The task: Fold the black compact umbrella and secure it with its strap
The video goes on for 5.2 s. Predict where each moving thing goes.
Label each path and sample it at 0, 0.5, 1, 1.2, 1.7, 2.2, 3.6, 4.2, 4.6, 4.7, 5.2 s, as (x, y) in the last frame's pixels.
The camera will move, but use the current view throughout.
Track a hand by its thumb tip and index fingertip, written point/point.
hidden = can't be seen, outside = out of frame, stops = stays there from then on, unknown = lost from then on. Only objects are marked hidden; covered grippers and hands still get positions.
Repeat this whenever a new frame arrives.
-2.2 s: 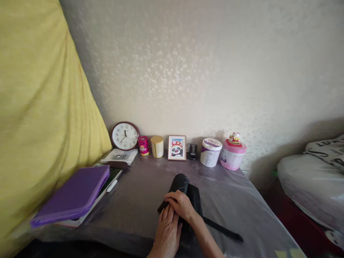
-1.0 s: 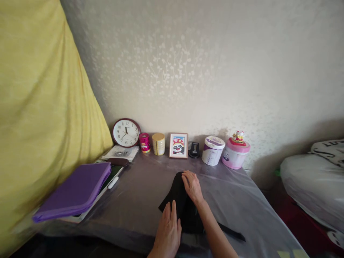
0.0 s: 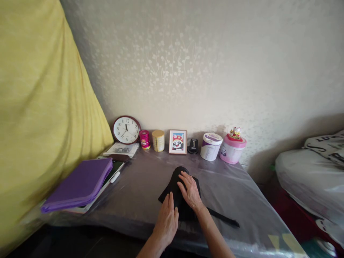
left hand: (174, 208)/(172, 194) (173, 205)/(172, 193) (174, 205)/(173, 193) (173, 204)/(171, 195) (176, 204)/(175, 189) (176, 203)/(170, 191) (174, 207)/(172, 201) (173, 208)/(172, 197) (174, 207)/(171, 194) stops
right hand: (180, 183)/(178, 176) (179, 186)/(177, 178) (180, 186)/(177, 178) (180, 186)/(177, 179) (186, 186)/(184, 178) (200, 188)/(198, 189) (175, 177)/(176, 174) (175, 193)/(168, 191) (176, 176)/(172, 175) (176, 172)/(172, 172) (202, 178)/(198, 178)

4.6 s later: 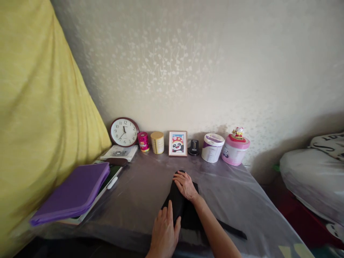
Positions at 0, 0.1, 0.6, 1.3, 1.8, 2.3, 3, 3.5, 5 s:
right hand: (176, 181)/(172, 180) (177, 177)/(173, 176) (204, 182)/(200, 181) (192, 190)/(192, 186) (180, 187)/(182, 181) (171, 205)/(166, 203) (181, 180)/(178, 175) (195, 191)/(192, 186) (189, 192)/(185, 185)

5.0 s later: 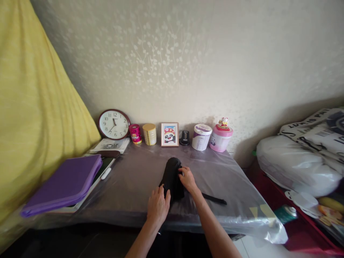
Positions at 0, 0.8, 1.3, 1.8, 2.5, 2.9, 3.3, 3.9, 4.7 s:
black compact umbrella: (171, 181) (170, 179) (166, 179) (163, 179) (167, 179) (168, 178) (165, 180) (166, 174) (163, 173)
left hand: (167, 190)/(164, 186) (165, 190)/(163, 188) (161, 190)/(162, 189) (157, 192)/(159, 187) (159, 189)/(158, 177) (159, 191)/(160, 180) (158, 190)/(160, 181) (156, 189)/(155, 178) (163, 197)/(162, 184)
right hand: (181, 175)/(177, 170) (178, 171)/(176, 167) (171, 172)/(170, 167) (166, 172)/(169, 166) (179, 171)/(180, 167) (176, 168)/(175, 165) (165, 168)/(164, 166) (162, 185)/(156, 178) (165, 182)/(160, 176)

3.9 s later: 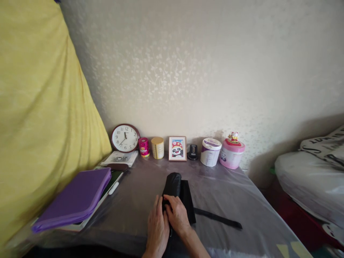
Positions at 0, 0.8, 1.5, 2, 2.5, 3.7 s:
black compact umbrella: (174, 193) (171, 192) (174, 200) stops
left hand: (163, 211)/(162, 198) (171, 221)/(169, 205) (169, 223)/(169, 204) (170, 222)/(169, 204) (169, 223)/(168, 204) (170, 224)/(171, 205)
right hand: (169, 206)/(163, 197) (172, 202)/(167, 195) (183, 175)/(181, 173) (191, 201)/(190, 197) (181, 208)/(181, 199) (178, 202)/(177, 192)

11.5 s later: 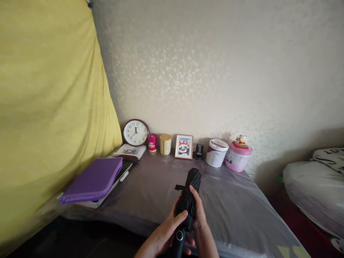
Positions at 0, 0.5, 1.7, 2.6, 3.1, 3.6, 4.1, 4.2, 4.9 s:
black compact umbrella: (188, 201) (185, 197) (183, 198) (182, 201) stops
left hand: (186, 211)/(182, 200) (182, 219)/(176, 194) (174, 221)/(183, 202) (173, 221)/(172, 198) (176, 218)/(172, 199) (173, 220)/(174, 195) (168, 223)/(177, 202) (168, 222)/(176, 202) (164, 226)/(173, 201)
right hand: (192, 187)/(184, 193) (185, 190)/(192, 185) (190, 200)/(189, 200) (196, 193)/(193, 193) (190, 192)/(187, 191) (179, 195)/(173, 188) (179, 192)/(175, 190) (182, 192)/(178, 190) (208, 202)/(204, 199)

